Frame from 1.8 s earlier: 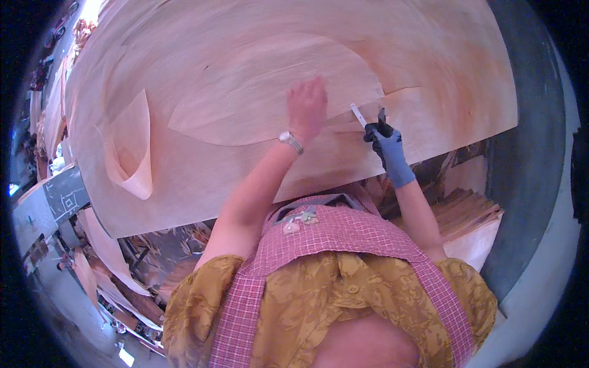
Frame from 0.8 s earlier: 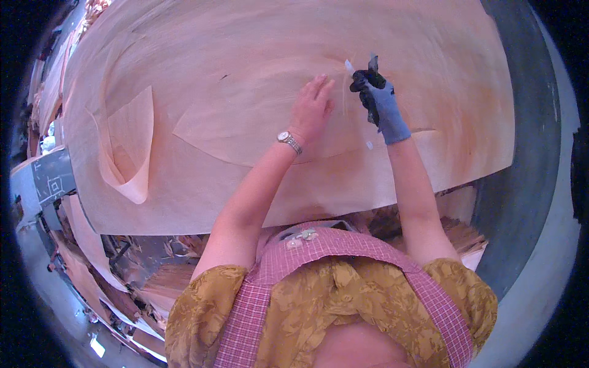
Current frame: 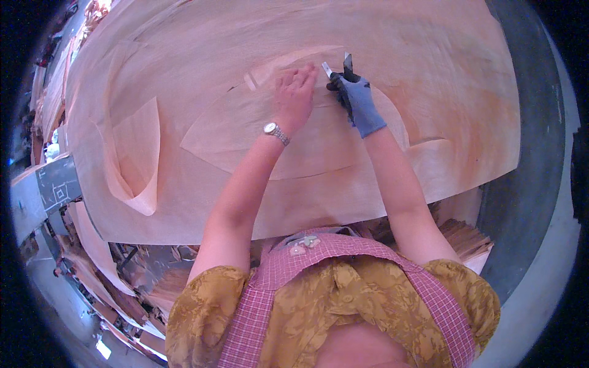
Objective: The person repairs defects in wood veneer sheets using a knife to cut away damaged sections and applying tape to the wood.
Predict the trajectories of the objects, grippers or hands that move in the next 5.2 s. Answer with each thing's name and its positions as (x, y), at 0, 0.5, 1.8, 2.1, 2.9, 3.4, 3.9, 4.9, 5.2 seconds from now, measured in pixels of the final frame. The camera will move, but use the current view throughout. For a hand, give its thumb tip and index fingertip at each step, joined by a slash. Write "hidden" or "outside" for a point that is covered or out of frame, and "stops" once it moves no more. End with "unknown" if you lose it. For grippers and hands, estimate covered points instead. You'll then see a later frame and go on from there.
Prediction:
dark-handled knife: (348, 65) (398, 85) (452, 135) (343, 114) (208, 81) (184, 87) (40, 213) (27, 214) (41, 230)
short white tape strip: (328, 70) (383, 86) (417, 149) stops
long white tape strip: hidden hidden hidden hidden hidden hidden (25, 225) (53, 212) (59, 241)
left hand: (311, 86)/(316, 70) (321, 81)/(322, 66) (400, 145)/(415, 129) (260, 154)/(243, 135) (220, 149)/(212, 139) (46, 228)/(47, 223) (28, 228)/(30, 218) (78, 209)/(81, 204) (71, 215)/(72, 208)
right hand: (335, 74)/(331, 77) (389, 91)/(388, 86) (442, 135)/(438, 133) (330, 124)/(327, 123) (198, 95)/(208, 75) (178, 96)/(180, 92) (44, 218)/(44, 212) (30, 220)/(28, 215) (43, 235)/(45, 234)

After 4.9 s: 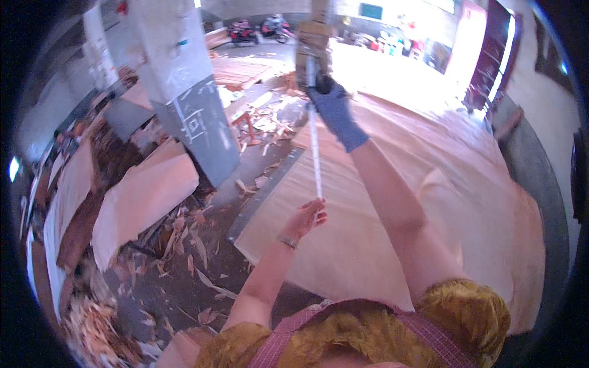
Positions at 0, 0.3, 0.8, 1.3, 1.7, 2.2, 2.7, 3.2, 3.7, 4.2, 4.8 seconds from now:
dark-handled knife: (323, 85) (318, 126) (370, 168) (465, 268) (468, 296) (467, 297) (464, 298) (483, 306) (485, 304) (496, 273) (502, 272)
long white tape strip: (316, 152) (308, 178) (354, 191) (447, 294) (451, 306) (453, 306) (454, 307) (461, 313) (467, 318) (482, 301) (495, 271)
left hand: (315, 200)/(322, 203) (278, 186)/(282, 184) (349, 116)/(360, 112) (457, 259)/(453, 260) (467, 273)/(468, 269) (461, 279)/(465, 276) (458, 288)/(465, 283) (480, 297)/(486, 293) (476, 302)/(483, 297) (493, 277)/(499, 270) (491, 269)/(497, 263)
right hand: (306, 88)/(308, 84) (305, 129)/(300, 132) (362, 170)/(365, 163) (461, 268)/(458, 262) (464, 294)/(461, 295) (463, 295)/(461, 297) (461, 297)/(458, 298) (479, 303)/(476, 304) (483, 305)/(482, 308) (493, 275)/(494, 277) (499, 273)/(496, 271)

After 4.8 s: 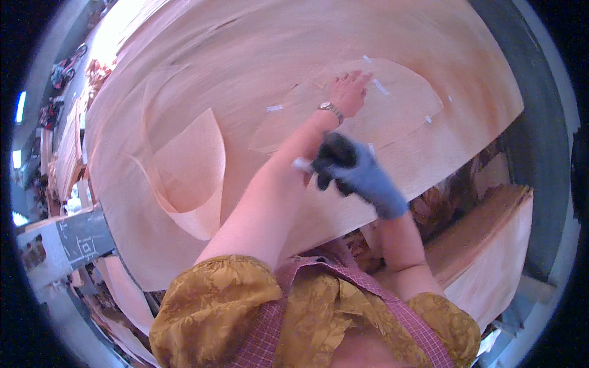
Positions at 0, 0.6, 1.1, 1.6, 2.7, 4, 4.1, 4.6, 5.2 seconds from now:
dark-handled knife: (337, 147) (429, 121) (449, 162) (425, 105) (273, 210) (338, 77) (332, 79) (321, 63) (296, 6)
long white tape strip: (303, 166) (249, 183) (269, 227) (269, 240) (220, 293) (195, 285) (185, 283) (182, 256) (150, 183)
large veneer sheet: (299, 133) (296, 132) (300, 139) (298, 147) (279, 156) stops
leaf-shaped veneer patch: (359, 115) (352, 115) (383, 153) (394, 173) (378, 177) stops
wide curled veneer offcut: (190, 175) (191, 164) (207, 194) (219, 220) (231, 248) (234, 195) (224, 190) (201, 165) (170, 72)
narrow veneer strip: (149, 106) (149, 106) (149, 106) (149, 106) (149, 106) (157, 236) (149, 232) stops
left hand: (363, 92)/(370, 74) (254, 94)/(236, 79) (284, 125)/(261, 105) (264, 138)/(236, 123) (166, 227)/(162, 221) (163, 231)/(155, 227) (167, 210)/(161, 203) (191, 176)/(189, 176) (141, 100)/(135, 96)
right hand: (318, 165)/(318, 153) (427, 126)/(431, 116) (449, 165)/(454, 154) (425, 111)/(430, 98) (279, 202)/(267, 198) (349, 87)/(350, 80) (338, 87)/(340, 80) (326, 71)/(327, 63) (298, 13)/(293, 6)

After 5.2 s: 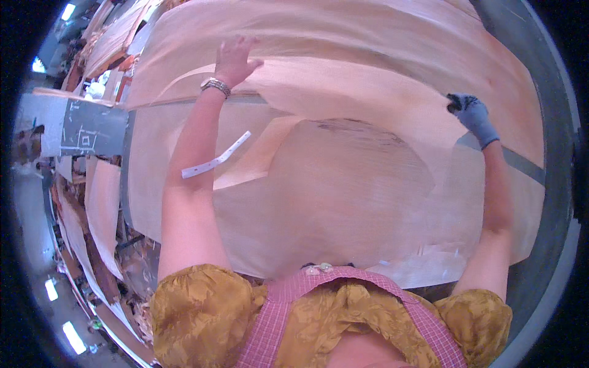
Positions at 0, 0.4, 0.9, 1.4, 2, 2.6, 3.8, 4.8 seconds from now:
dark-handled knife: (453, 98) (458, 83) (479, 58) (374, 164) (448, 146) (460, 162) (342, 314) (335, 286)
long white tape strip: (218, 161) (222, 260) (223, 246) (237, 245) (244, 203) (244, 234) (349, 269) (380, 291)
wide curled veneer offcut: (345, 90) (345, 91) (416, 60) (397, 87) stops
narrow veneer strip: (244, 166) (244, 166) (227, 166) (311, 167) (356, 140) (363, 138) (363, 303) hidden
left hand: (258, 63)/(251, 52) (265, 157)/(252, 144) (252, 151)/(249, 151) (302, 165)/(299, 159) (306, 123)/(305, 120) (314, 135)/(318, 130) (410, 255)/(428, 250) (410, 246)/(431, 240)
right hand: (450, 106)/(449, 94) (455, 90)/(461, 86) (469, 63)/(474, 56) (372, 175)/(372, 161) (440, 154)/(443, 155) (462, 169)/(461, 154) (341, 313)/(343, 315) (336, 282)/(336, 281)

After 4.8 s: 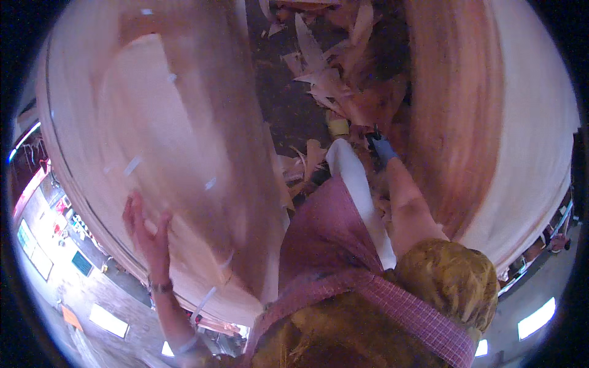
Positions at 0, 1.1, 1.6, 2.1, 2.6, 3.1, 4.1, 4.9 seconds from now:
dark-handled knife: (375, 134) (358, 112) hidden hidden (86, 219) (72, 235) (128, 250) (93, 203)
long white tape strip: (202, 305) (198, 312) (188, 329) (147, 348) (160, 335) (194, 326) (200, 307) (197, 303)
jagged veneer scrap: (364, 110) (298, 114) hidden (69, 310) (98, 279) (104, 271) (132, 251) (124, 248)
left hand: (167, 215)/(137, 193) (170, 207)/(143, 189) (64, 291)/(50, 228) unknown
right hand: (367, 137)/(368, 132) (330, 132)/(322, 120) unknown

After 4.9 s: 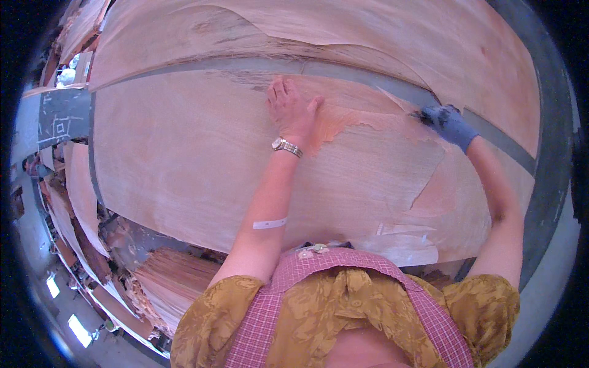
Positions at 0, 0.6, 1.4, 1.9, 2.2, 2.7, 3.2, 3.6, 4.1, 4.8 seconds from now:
dark-handled knife: (420, 115) (322, 89) (429, 135) (386, 109) (364, 102) (366, 97) (387, 167) (367, 96) (365, 97) (318, 157)
long white tape strip: (271, 224) (276, 223) (266, 212) (264, 206) (265, 207) (266, 208) (265, 208) (252, 226) (226, 267) (286, 189)
jagged veneer scrap: (354, 106) (341, 120) (375, 116) (346, 161) (343, 161) (344, 154) (341, 158) (340, 152) (236, 204) (236, 204)
left hand: (319, 99)/(291, 81) (321, 105)/(286, 72) (319, 99)/(286, 67) (306, 94)/(298, 65) (303, 94)/(300, 67) (306, 93)/(300, 68) (307, 92)/(301, 67) (300, 100)/(297, 80) (311, 159)/(321, 131) (321, 103)/(320, 98)
right hand: (428, 120)/(423, 115) (335, 94)/(332, 89) (427, 139)/(430, 131) (383, 120)/(380, 110) (361, 110)/(364, 102) (352, 114)/(370, 99) (379, 174)/(390, 162) (367, 106)/(369, 90) (363, 104)/(368, 88) (306, 178)/(291, 155)

